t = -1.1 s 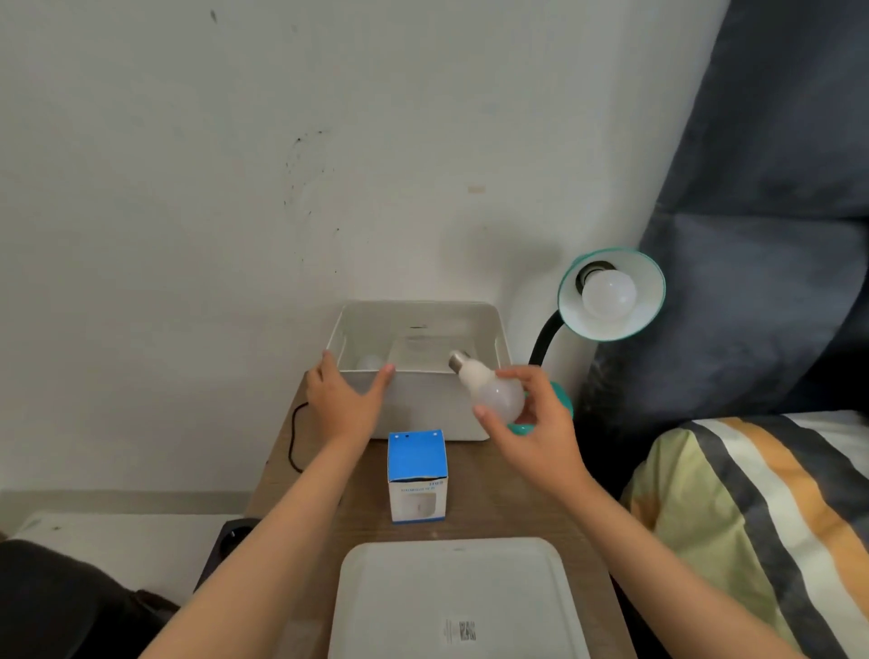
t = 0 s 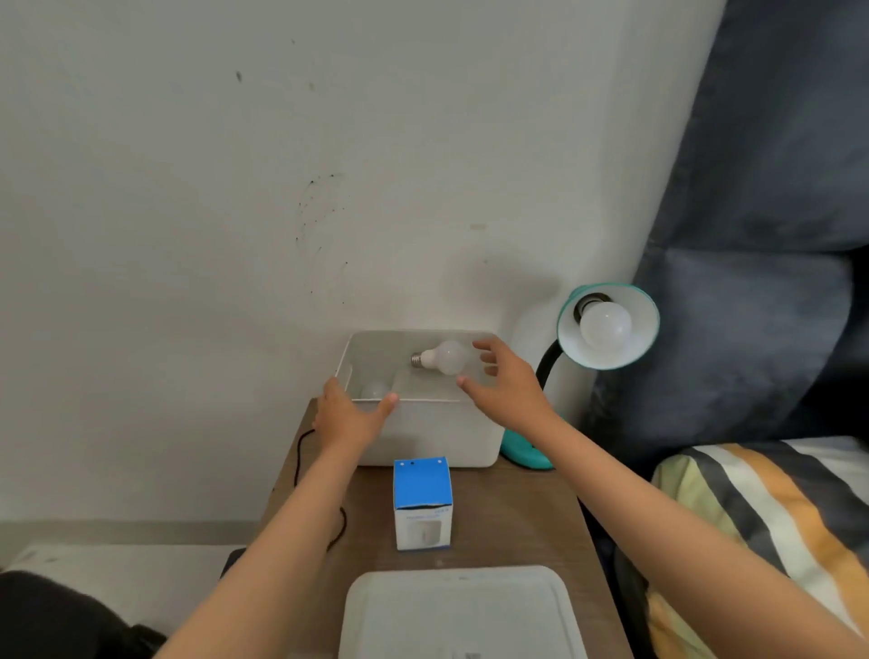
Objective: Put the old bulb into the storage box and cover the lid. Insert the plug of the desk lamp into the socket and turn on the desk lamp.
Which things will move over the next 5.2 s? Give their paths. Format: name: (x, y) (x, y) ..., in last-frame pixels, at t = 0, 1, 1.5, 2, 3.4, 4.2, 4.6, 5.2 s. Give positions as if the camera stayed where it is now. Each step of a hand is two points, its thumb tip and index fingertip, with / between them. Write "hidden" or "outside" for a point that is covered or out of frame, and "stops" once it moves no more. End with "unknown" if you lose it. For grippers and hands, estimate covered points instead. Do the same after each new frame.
white storage box lid: (462, 625) outside (435, 458) (423, 354) (422, 365) stops
black lamp plug: hidden (309, 553) (309, 553) (309, 553) (309, 553) (312, 553) (309, 539) (241, 571)
left hand: (401, 392)/(337, 378) outside (370, 507)/(328, 463) (383, 369)/(347, 353) (376, 381)/(341, 359) (256, 634)/(210, 591) stops
right hand: (458, 378)/(474, 343) outside/(567, 651) (497, 481)/(518, 440) (465, 368)/(484, 359) (463, 375)/(481, 358) (318, 561)/(324, 530) (325, 535)/(325, 527) (237, 566)/(242, 535)

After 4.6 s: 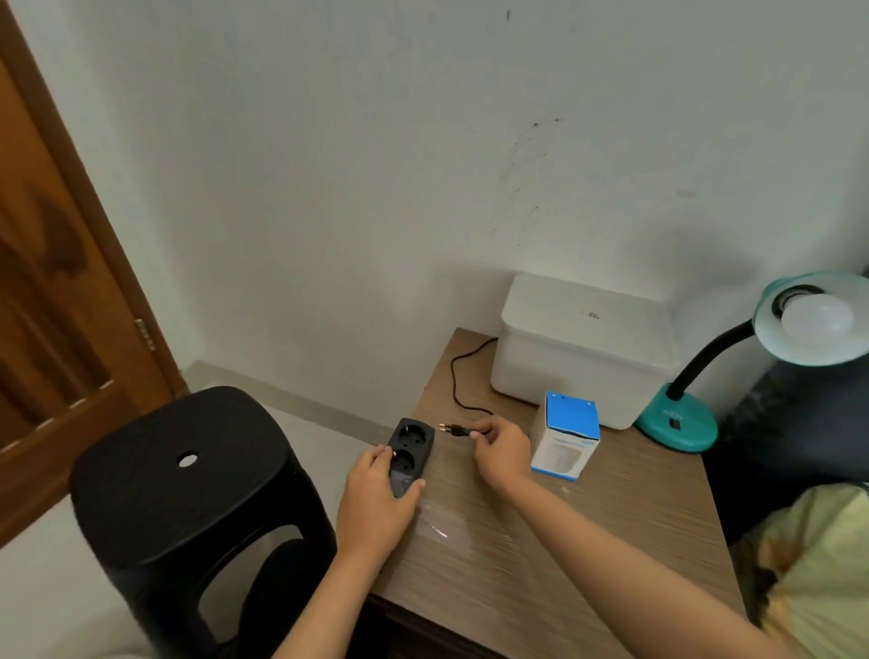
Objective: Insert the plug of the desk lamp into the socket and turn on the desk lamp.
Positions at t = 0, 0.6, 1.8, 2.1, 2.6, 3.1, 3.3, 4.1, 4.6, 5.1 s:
black lamp plug: (459, 431) (417, 431) (410, 436) stops
left hand: (423, 472)/(389, 439) (423, 474)/(392, 440) (421, 473)/(392, 441) (423, 474)/(391, 441) (500, 518)/(487, 488) (673, 514)/(653, 469) (672, 508)/(651, 458) stops
right hand: (474, 431)/(473, 426) (416, 426)/(423, 404) (408, 437)/(413, 428) (410, 440)/(417, 426) (535, 542)/(527, 530) (681, 468)/(689, 452) (666, 445)/(691, 421) (675, 436)/(680, 416) stops

